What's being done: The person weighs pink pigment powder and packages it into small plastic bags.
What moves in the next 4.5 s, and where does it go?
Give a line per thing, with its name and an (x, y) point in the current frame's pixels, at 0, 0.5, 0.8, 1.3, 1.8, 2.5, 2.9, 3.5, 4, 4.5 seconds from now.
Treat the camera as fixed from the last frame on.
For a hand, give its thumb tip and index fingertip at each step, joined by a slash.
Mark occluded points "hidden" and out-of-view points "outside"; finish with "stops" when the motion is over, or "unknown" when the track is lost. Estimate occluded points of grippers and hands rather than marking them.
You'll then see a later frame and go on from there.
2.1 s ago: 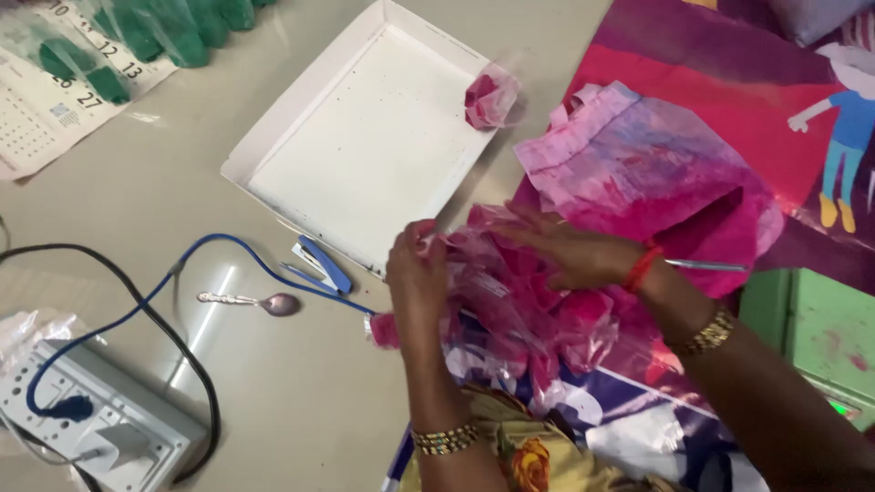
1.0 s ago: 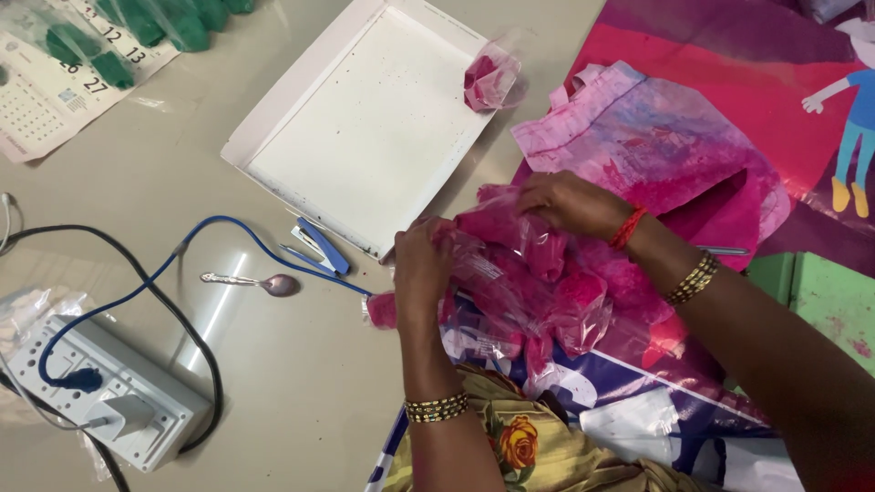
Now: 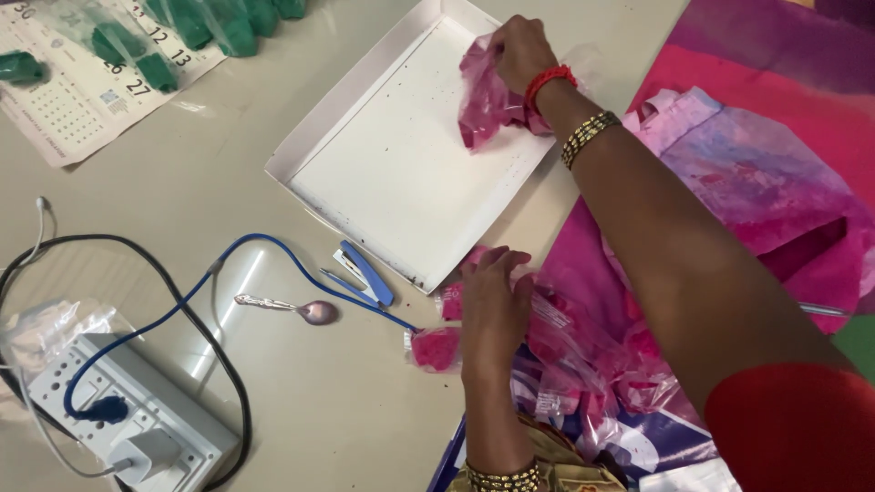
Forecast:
bunch of pink powder packets: (561, 328) (561, 328) (561, 328) (561, 328) (565, 333) (568, 323) (551, 228) (474, 186) (557, 243) (557, 243)
bunch of pink powder packets: (563, 390) (563, 390) (563, 390) (563, 390) (563, 390) (563, 390) (563, 390) (563, 390) (550, 383) (581, 382)
single pink powder packet: (435, 348) (435, 348) (435, 348) (435, 348) (435, 348) (435, 348) (435, 348) (435, 348) (510, 339) (519, 326)
left hand: (527, 280)/(524, 257) (504, 267)/(508, 257) (509, 269)/(515, 261) (523, 307)/(528, 282) (521, 291)/(532, 272) (531, 304)/(528, 271) (505, 313)/(491, 295) (476, 314)/(461, 296) (521, 390)/(519, 321) (501, 337)/(499, 330)
right hand: (504, 57)/(487, 50) (603, 218)/(592, 193) (586, 370)/(600, 294) (596, 391)/(548, 342) (581, 344)/(557, 318) (565, 304)/(550, 292) (564, 213)/(559, 202) (483, 181)/(471, 169) (551, 413)/(549, 333) (594, 361)/(579, 332)

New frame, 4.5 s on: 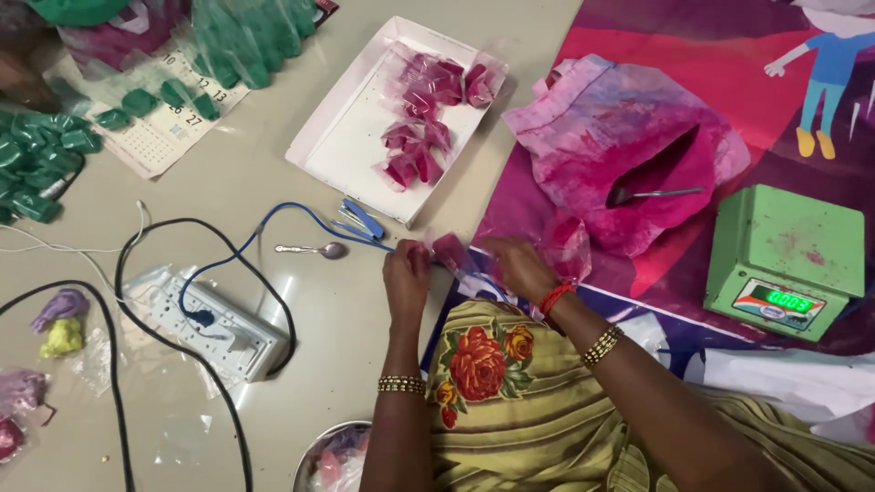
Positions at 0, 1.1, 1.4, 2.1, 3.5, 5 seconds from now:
bunch of pink powder packets: (485, 276) (455, 125) (436, 131) (422, 131) stops
single pink powder packet: (446, 250) (341, 149) (355, 145) hidden hidden hidden
bunch of pink powder packets: (565, 246) (565, 246) (565, 246) (545, 260) (566, 271) (309, 83)
single pink powder packet: hidden hidden hidden hidden (551, 293) (261, 124)
left hand: (419, 252)/(418, 248) (328, 139)/(327, 139) (349, 139)/(345, 139) (525, 272)/(495, 233) (546, 282)/(506, 255) (307, 156)/(320, 159)
right hand: (498, 262)/(477, 238) (467, 103)/(459, 97) (450, 114)/(440, 110) (543, 283)/(547, 217) (569, 260)/(561, 252) (336, 79)/(324, 76)

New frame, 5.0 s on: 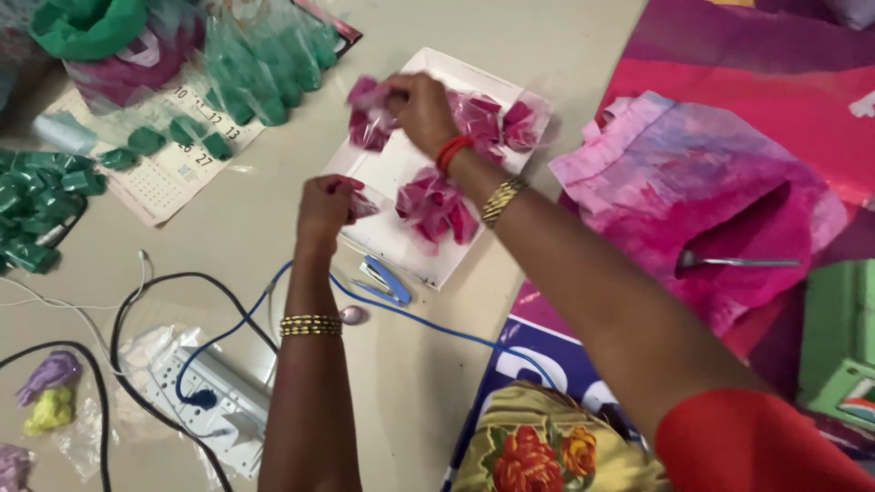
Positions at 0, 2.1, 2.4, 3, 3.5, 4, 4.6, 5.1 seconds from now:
bunch of pink powder packets: (370, 113) (564, 63) (564, 63) hidden hidden hidden hidden hidden
left hand: (350, 188)/(363, 190) (482, 237)/(459, 210) (452, 397)/(437, 356) (415, 474)/(414, 437) outside/(477, 487) outside/(620, 491) unknown

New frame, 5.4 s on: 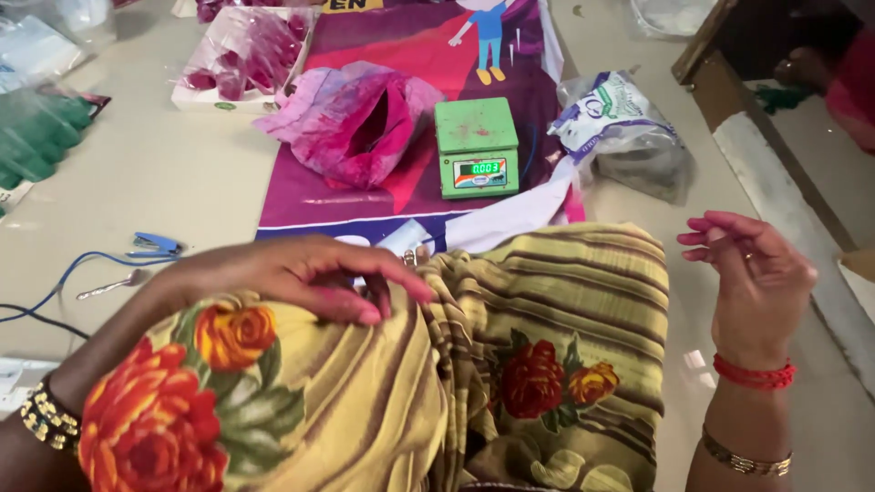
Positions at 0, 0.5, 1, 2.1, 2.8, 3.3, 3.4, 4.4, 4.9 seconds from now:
small clear plastic bag: hidden hidden hidden hidden (400, 254) (402, 210) (400, 210) (404, 218) (408, 212)
stack of empty plastic bags: (403, 242) (403, 242) (388, 255) (396, 232) (386, 208) stops
left hand: (372, 323)/(429, 291) (380, 258)/(427, 257) (378, 236)/(400, 236) (356, 268)/(358, 276) (365, 245)/(361, 241) (370, 301)/(365, 297) (375, 300)/(371, 294) (381, 317)/(374, 299) (320, 286)/(323, 292)
right hand: (714, 228)/(706, 219) (416, 173)/(409, 166) (399, 258)/(387, 239) (412, 278)/(402, 275) (418, 251)/(416, 254) (413, 214)/(410, 208) (411, 217)/(409, 211) (414, 219)/(410, 211) (416, 212)/(413, 204)

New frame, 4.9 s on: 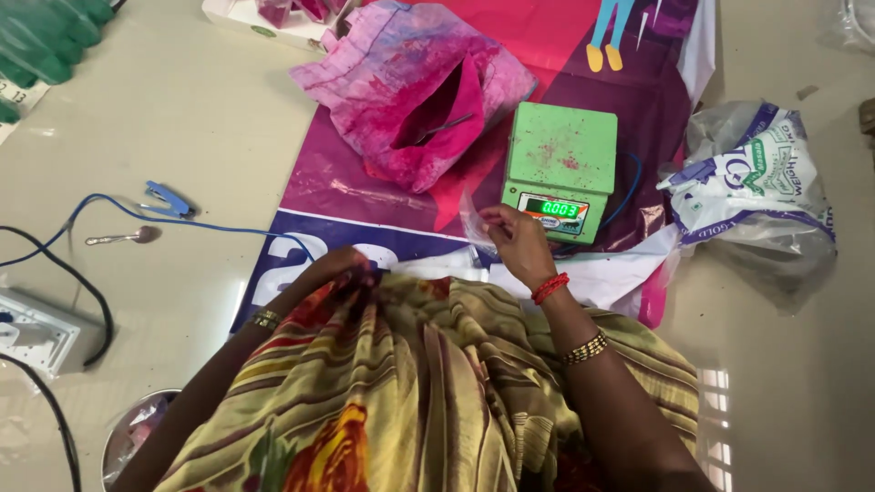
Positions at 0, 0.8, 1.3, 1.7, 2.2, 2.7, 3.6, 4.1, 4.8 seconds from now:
small clear plastic bag: (474, 223) (442, 211) (443, 232) (454, 231) (452, 224) (454, 229) (450, 231) (477, 239) (430, 204)
left hand: (363, 263)/(365, 270) (435, 216)/(437, 210) (448, 228)/(442, 207) (452, 215)/(451, 191) (445, 204)/(451, 196) (448, 208)/(449, 198) (440, 223)/(447, 209) (450, 250)/(462, 232) (456, 245)/(457, 221)
right hand: (485, 226)/(482, 212) (472, 233)/(467, 207) (471, 207)/(468, 186) (459, 213)/(475, 195) (451, 224)/(454, 211) (455, 218)/(458, 210) (461, 269)/(447, 254) (464, 281)/(456, 270) (457, 276)/(449, 244)

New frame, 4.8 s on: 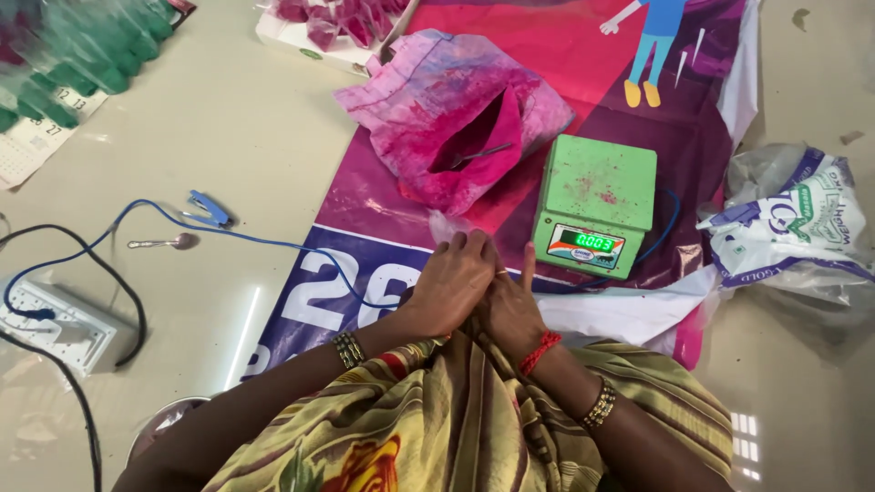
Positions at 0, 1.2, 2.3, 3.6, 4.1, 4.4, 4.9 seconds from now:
small clear plastic bag: (448, 228) (446, 236) (362, 129) (334, 161) (356, 160) (368, 164) (367, 166)
pink-stained cloth bag of powder: (454, 119) (454, 119) (454, 119) (439, 115) (439, 128) (435, 141) (421, 135)
left hand: (472, 270)/(475, 247) (447, 268)/(439, 198) (374, 178)/(355, 99) (358, 196)/(327, 131) (382, 194)/(350, 126) (388, 197)/(362, 128) (389, 203)/(359, 136)
right hand: (471, 301)/(465, 268) (441, 255)/(438, 216) (473, 148)/(480, 141) (390, 195)/(397, 198) (387, 216)/(390, 206) (380, 240)/(380, 237) (409, 209)/(407, 197)

